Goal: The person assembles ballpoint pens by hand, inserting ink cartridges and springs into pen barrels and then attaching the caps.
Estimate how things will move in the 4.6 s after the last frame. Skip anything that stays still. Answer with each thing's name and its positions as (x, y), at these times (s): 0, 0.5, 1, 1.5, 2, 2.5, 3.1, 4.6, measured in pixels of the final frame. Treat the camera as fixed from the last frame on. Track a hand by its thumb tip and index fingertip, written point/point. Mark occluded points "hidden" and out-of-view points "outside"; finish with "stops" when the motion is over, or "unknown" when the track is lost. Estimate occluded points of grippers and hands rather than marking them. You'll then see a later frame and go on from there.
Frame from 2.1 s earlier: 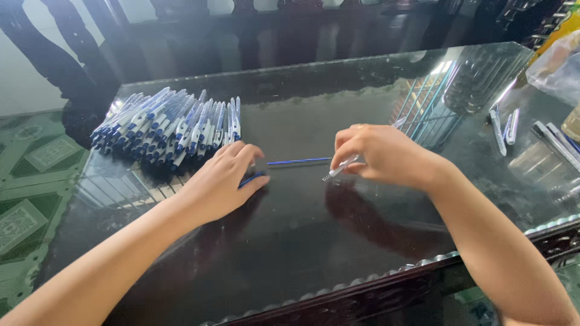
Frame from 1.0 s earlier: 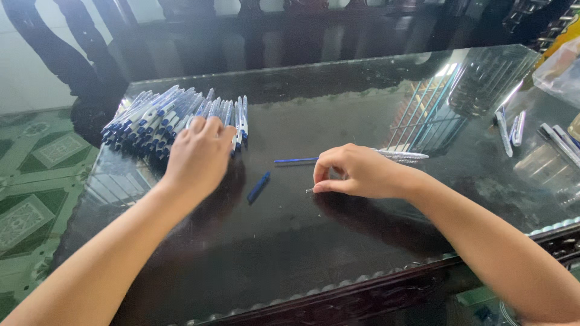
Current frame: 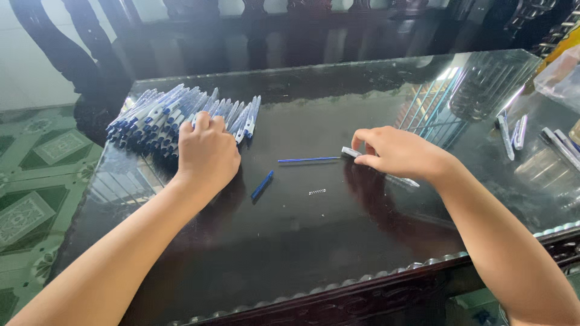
clear pen barrel: hidden hidden (309, 163) (314, 170) (349, 143) (353, 141) (339, 161) (371, 133)
blue pen plunger: hidden hidden hidden hidden (288, 148) (249, 166) hidden (253, 184)
blue ink cartridge: hidden hidden hidden hidden hidden (314, 137) (301, 160) (301, 152)
left hand: (231, 146)/(221, 148) (208, 129)/(206, 131) (291, 168)/(295, 164) (294, 172)/(278, 177) (266, 144)/(264, 174) (232, 171)/(219, 189) (281, 160)/(283, 159) (243, 147)/(234, 142)
right hand: (361, 159)/(355, 150) (352, 158)/(352, 149) (316, 174)/(295, 150) (318, 174)/(314, 172) (338, 153)/(318, 131) (352, 142)/(321, 136) (331, 166)/(306, 155) (368, 133)/(365, 131)

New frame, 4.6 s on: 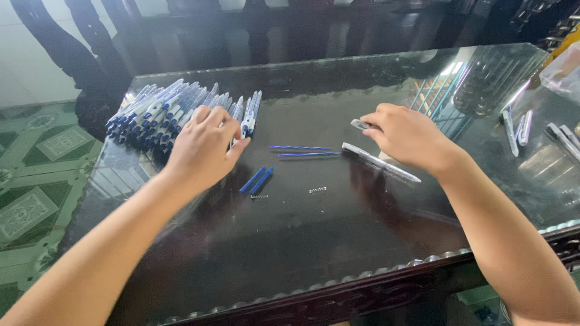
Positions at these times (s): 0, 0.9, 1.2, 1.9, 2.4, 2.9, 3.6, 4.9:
clear pen barrel: (372, 129) (383, 151) stops
clear pen barrel: hidden hidden hidden hidden (308, 171) (310, 169) (346, 134) (344, 140)
blue pen plunger: hidden hidden hidden hidden hidden hidden (257, 138) (249, 177)
left hand: (243, 143)/(233, 138) (276, 166)/(270, 170) (234, 145)/(217, 143) (231, 116)/(211, 118) (309, 194)/(275, 179) (291, 178)/(264, 178) (240, 136)/(219, 162) (264, 145)/(268, 144)
right hand: (369, 129)/(366, 127) (372, 129)/(372, 115) (370, 130)/(367, 117) (359, 132)/(355, 122) (321, 172)/(298, 153) (320, 172)/(312, 164) (351, 139)/(319, 129) (346, 149)/(324, 139)

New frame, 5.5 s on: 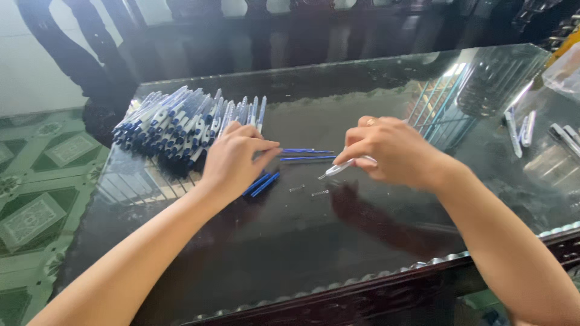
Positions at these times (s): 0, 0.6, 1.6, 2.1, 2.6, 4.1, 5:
clear pen barrel: (346, 164) (380, 125) (387, 139) (391, 147) stops
clear pen barrel: hidden hidden (309, 144) (318, 160) (350, 134) (353, 147) (355, 164)
blue pen plunger: hidden hidden hidden hidden (277, 135) (249, 189) (244, 187)
blue ink cartridge: hidden hidden hidden hidden (310, 135) (310, 150) (288, 143)
left hand: (274, 153)/(273, 149) (247, 147)/(244, 134) (291, 151)/(288, 152) (303, 162)/(284, 169) (255, 133)/(252, 151) (257, 200)/(250, 191) (268, 147)/(263, 149)
right hand: (358, 163)/(348, 167) (379, 130)/(378, 131) (316, 170)/(305, 121) (321, 166)/(309, 154) (347, 145)/(329, 132) (352, 149)/(324, 147) (360, 173)/(336, 163)

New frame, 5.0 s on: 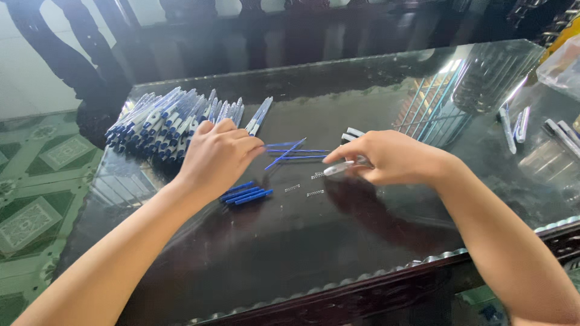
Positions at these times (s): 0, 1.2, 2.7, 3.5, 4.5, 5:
clear pen barrel: (346, 165) (382, 142) stops
clear pen barrel: hidden hidden (333, 149) (322, 173) (373, 148) (380, 116)
blue pen plunger: hidden hidden (266, 153) (270, 191) (237, 189) (237, 189)
left hand: (260, 149)/(254, 151) (246, 127)/(239, 127) (246, 146)/(244, 178) (306, 192)/(299, 187) (242, 139)/(242, 130) (244, 127)/(237, 122)
right hand: (351, 174)/(327, 164) (373, 127)/(362, 113) (327, 150)/(296, 144) (311, 182)/(300, 173) (362, 165)/(354, 162) (376, 129)/(373, 123)

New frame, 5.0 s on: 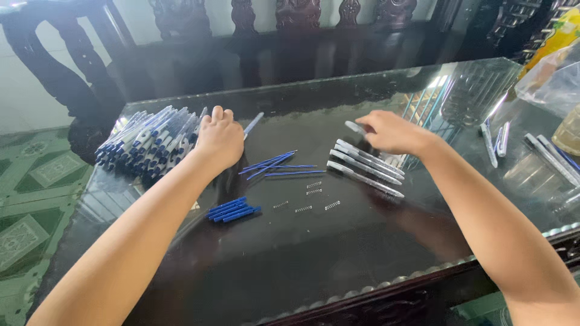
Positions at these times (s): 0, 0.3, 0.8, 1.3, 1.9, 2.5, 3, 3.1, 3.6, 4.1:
clear pen barrel: (364, 132) (351, 148) (351, 148) (351, 148) (351, 148) hidden hidden hidden hidden hidden
clear pen barrel: (248, 129) (252, 113) (288, 154) (286, 172) (290, 183) (324, 143) (318, 155) (317, 156) (309, 164) (324, 170)
blue pen plunger: hidden hidden hidden hidden hidden (236, 155) (223, 194) stops
blue ink cartridge: hidden hidden hidden hidden hidden (287, 140) (284, 155) (284, 155) (277, 166) (267, 160)
small metal spring: (332, 206) (332, 206) (311, 197) (315, 202) stops
left hand: (238, 142)/(231, 137) (221, 122)/(224, 117) (249, 164)/(243, 168) (265, 169)/(254, 178) (260, 181)/(250, 195) (219, 150)/(215, 172) (220, 193)/(207, 192) (225, 189)/(218, 194) (249, 176)/(253, 160) (236, 152)/(241, 159)
right hand: (364, 143)/(362, 137) (357, 213)/(345, 191) (312, 204)/(318, 197) (293, 176)/(281, 166) (295, 183)/(284, 177) (328, 147)/(296, 139) (327, 158)/(285, 145) (319, 158)/(287, 146) (310, 167)/(289, 159) (330, 170)/(306, 169)

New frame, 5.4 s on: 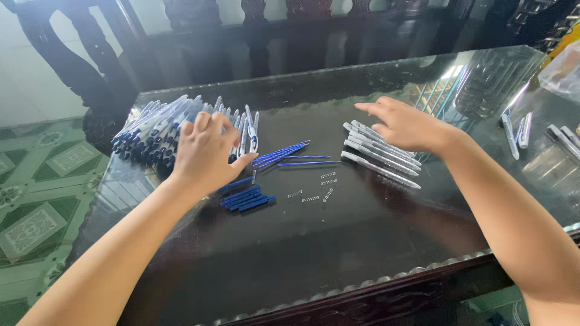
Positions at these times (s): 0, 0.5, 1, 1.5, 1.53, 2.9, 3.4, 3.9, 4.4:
clear pen barrel: hidden hidden hidden hidden hidden (304, 174) (331, 144) (317, 168) (336, 172)
left hand: (249, 157)/(232, 147) (267, 179)/(262, 179) (250, 141)/(240, 142) (264, 130)/(241, 126) (261, 129)/(240, 126) (281, 178)/(266, 193) (229, 184)/(217, 193) (281, 171)/(282, 185) (247, 150)/(249, 155)
right hand: (375, 127)/(361, 109) (365, 130)/(350, 113) (359, 136)/(344, 122) (356, 141)/(343, 127) (356, 142)/(342, 128) (308, 183)/(291, 168) (340, 145)/(305, 139) (319, 171)/(292, 170) (334, 181)/(323, 180)

